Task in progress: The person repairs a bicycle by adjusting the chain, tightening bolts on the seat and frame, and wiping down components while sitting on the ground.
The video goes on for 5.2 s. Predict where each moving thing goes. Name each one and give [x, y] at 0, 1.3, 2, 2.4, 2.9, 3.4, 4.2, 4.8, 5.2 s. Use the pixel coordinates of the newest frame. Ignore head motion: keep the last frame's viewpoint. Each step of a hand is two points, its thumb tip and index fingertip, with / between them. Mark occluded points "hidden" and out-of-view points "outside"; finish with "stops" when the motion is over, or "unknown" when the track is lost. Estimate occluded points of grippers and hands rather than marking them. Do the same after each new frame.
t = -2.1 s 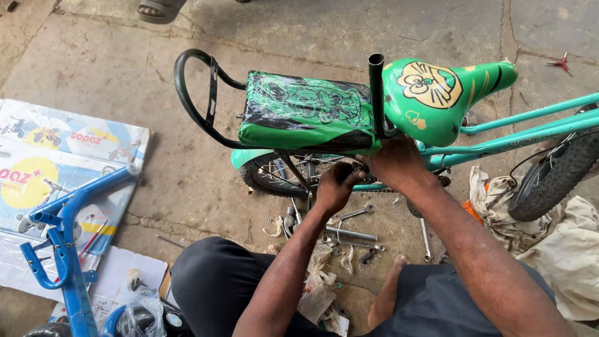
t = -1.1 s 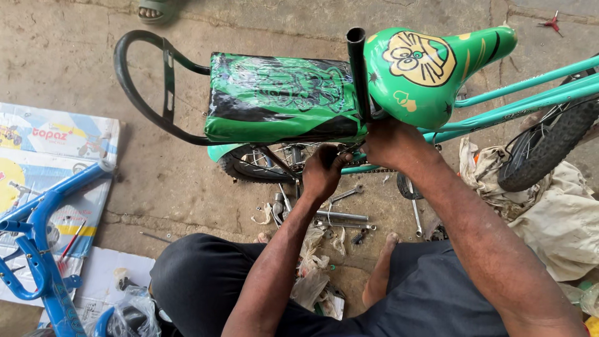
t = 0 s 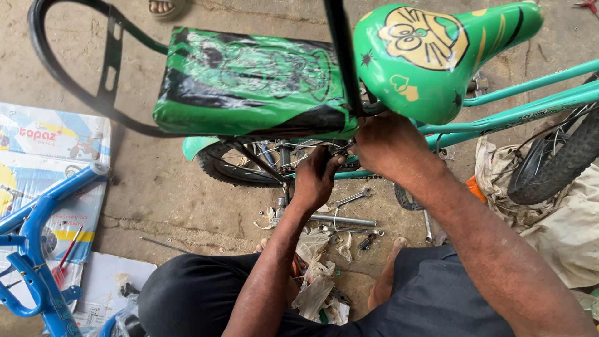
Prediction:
teal child's bicycle with green saddle: [393, 108] [392, 122] [395, 133] [397, 132] [398, 140] [390, 128] [378, 129] [392, 125] [398, 114]
silver metal tube: [344, 221] [344, 221] [310, 231] [294, 260] stops
left hand: [343, 157]/[330, 159] [336, 150]/[327, 148] [339, 144]/[327, 147] [344, 146]/[335, 146] [321, 137]/[314, 138] [317, 144]/[308, 153] [308, 147]/[303, 152] [339, 152]/[334, 148] [349, 151]/[341, 148]
right hand: [356, 152]/[365, 131] [348, 199]/[342, 190] [331, 247]/[331, 242] [332, 244]/[330, 243] [345, 234]/[345, 233] [362, 181]/[363, 177] [366, 123]/[372, 106] [361, 193]/[369, 188] [366, 221]/[370, 207]

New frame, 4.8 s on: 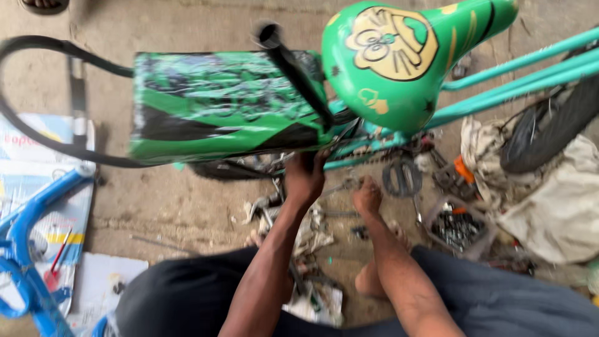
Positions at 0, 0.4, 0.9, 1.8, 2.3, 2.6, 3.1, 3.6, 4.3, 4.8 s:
teal child's bicycle with green saddle: [374, 122] [378, 111] [377, 114] [389, 119] [388, 103] [385, 98] [388, 92] [385, 104] [393, 102] [391, 101]
small open-end wrench: [339, 214] [339, 214] [348, 206] [332, 211] [345, 178] [338, 174] [335, 160] [331, 155] [341, 164] [336, 152]
left hand: [326, 150]/[321, 147] [334, 149]/[327, 146] [331, 144]/[325, 143] [337, 146]/[329, 148] [328, 134]/[322, 137] [316, 126]/[309, 136] [307, 126]/[315, 137] [312, 129]/[317, 132] [313, 131]/[314, 131] [315, 135]/[315, 132]
right hand: [355, 187]/[362, 182] [360, 214]/[364, 201] [360, 213]/[361, 211] [331, 202]/[324, 200] [344, 174]/[339, 170] [339, 169]/[334, 164] [336, 160]/[332, 155] [331, 149]/[329, 149] [341, 161]/[340, 165] [334, 150]/[328, 152]

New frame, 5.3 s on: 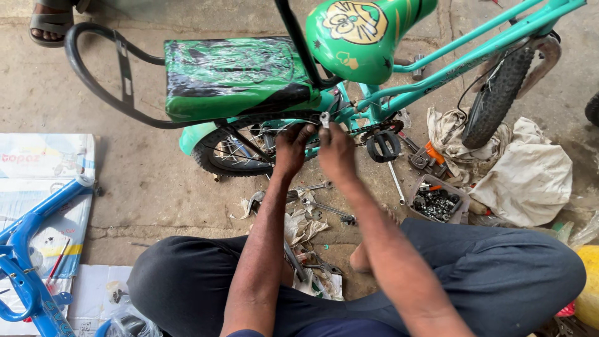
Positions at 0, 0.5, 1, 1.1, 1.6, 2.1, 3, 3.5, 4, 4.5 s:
teal child's bicycle with green saddle: [370, 94] [367, 101] [367, 100] [363, 98] [365, 96] [363, 92] [354, 96] [356, 100] stops
small open-end wrench: [325, 129] [337, 145] [343, 126] [360, 117] [403, 113] [400, 98] [345, 122] [317, 150] [313, 145] [330, 127]
left hand: [311, 127]/[312, 125] [326, 137]/[322, 130] [319, 143]/[317, 139] [316, 143]/[312, 140] [323, 122]/[322, 115] [325, 116]/[326, 116] [297, 131]/[292, 124] [296, 148]/[294, 144] [301, 136]/[298, 131] [303, 139]/[295, 139]
right hand: [322, 128]/[321, 132] [338, 139]/[331, 140] [350, 127]/[350, 126] [361, 119]/[364, 118] [411, 122]/[405, 107] [400, 103]/[394, 91] [354, 129]/[349, 122] [316, 146]/[324, 155] [312, 142]/[312, 150] [328, 133]/[337, 138]

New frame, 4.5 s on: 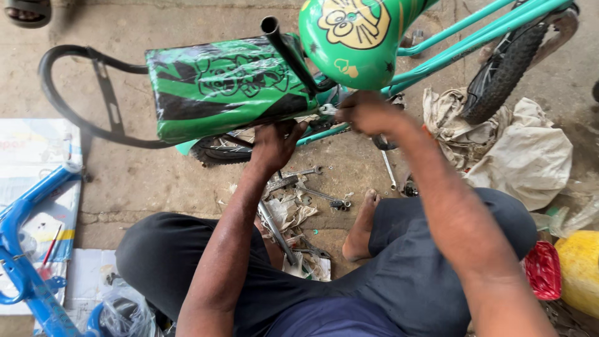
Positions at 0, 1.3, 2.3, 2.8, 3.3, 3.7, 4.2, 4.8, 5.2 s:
small open-end wrench: [334, 112] [352, 116] [339, 120] [333, 130] [321, 139] [358, 114] [359, 109] [356, 106] [375, 102]
left hand: [305, 126]/[297, 126] [310, 128]/[311, 113] [308, 119]/[314, 128] [319, 131]/[319, 122] [311, 134]/[319, 123] [326, 124]/[326, 113] [326, 115]/[325, 108] [329, 114]/[325, 113] [332, 111]/[322, 112]
right hand: [332, 119]/[341, 124] [344, 126]/[355, 121] [335, 127]/[345, 121] [335, 130]/[336, 125] [328, 125]/[331, 125] [366, 120]/[363, 109] [356, 117]/[359, 109] [355, 114]/[359, 106] [366, 108]/[376, 103]

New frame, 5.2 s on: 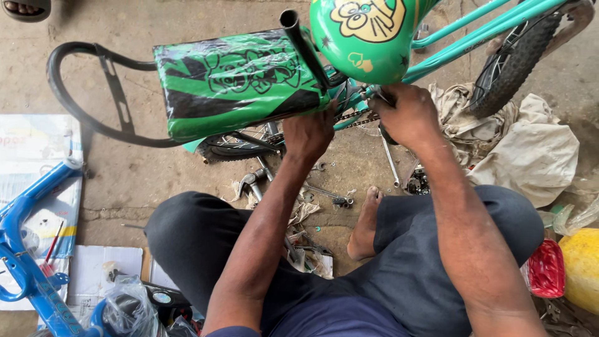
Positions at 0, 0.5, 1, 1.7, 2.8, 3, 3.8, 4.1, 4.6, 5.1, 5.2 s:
teal child's bicycle with green saddle: [365, 82] [378, 85] [377, 85] [369, 86] [359, 86] [358, 86] [371, 83] stops
small open-end wrench: [380, 95] [467, 80] [406, 93] [402, 89] [335, 128] [334, 128] [338, 122] [334, 123] [342, 108] [338, 129] [334, 130]
left hand: [336, 105]/[326, 106] [328, 118]/[322, 103] [329, 124]/[319, 114] [319, 123]/[322, 124] [327, 121]/[327, 128] [325, 121]/[326, 126] [318, 118]/[323, 123] [320, 121]/[323, 124] [317, 119]/[319, 121] [309, 121]/[321, 122] [312, 122]/[320, 124]
right hand: [371, 101]/[381, 96] [450, 81]/[448, 76] [394, 97]/[398, 96] [390, 83]/[399, 87] [334, 123]/[337, 131] [334, 125]/[333, 130] [340, 130]/[331, 120] [334, 124]/[332, 118] [334, 111]/[339, 111] [332, 130]/[333, 118] [335, 129]/[331, 119]

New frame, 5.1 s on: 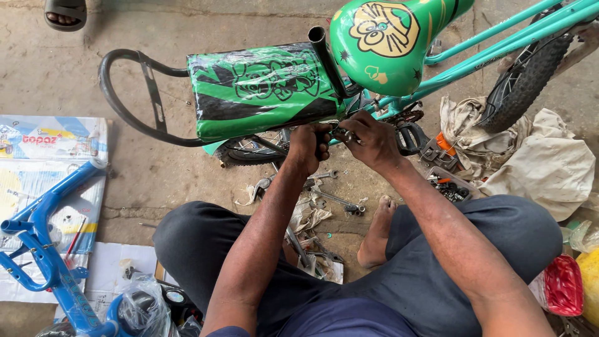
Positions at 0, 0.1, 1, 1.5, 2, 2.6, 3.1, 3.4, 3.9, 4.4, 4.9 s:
small open-end wrench: [346, 135] [343, 136] [332, 123] [334, 135] [337, 144] [407, 109] [412, 96] [415, 101] [416, 90] [379, 112] [428, 95]
left hand: [319, 128]/[330, 128] [321, 128]/[329, 131] [310, 129]/[311, 135] [311, 140]/[312, 141] [303, 133]/[306, 141] [334, 137]/[321, 129] [274, 63]/[258, 52] [279, 63]/[258, 57] [268, 61]/[248, 58] [329, 85]/[311, 59] [339, 73]/[330, 66]
right hand: [341, 136]/[343, 124] [344, 135]/[340, 126] [320, 126]/[336, 137] [323, 133]/[326, 140] [335, 141]/[339, 144] [400, 113]/[408, 93] [398, 100]/[404, 82] [395, 107]/[395, 99] [405, 83]/[415, 97] [375, 117]/[386, 113] [438, 85]/[438, 95]

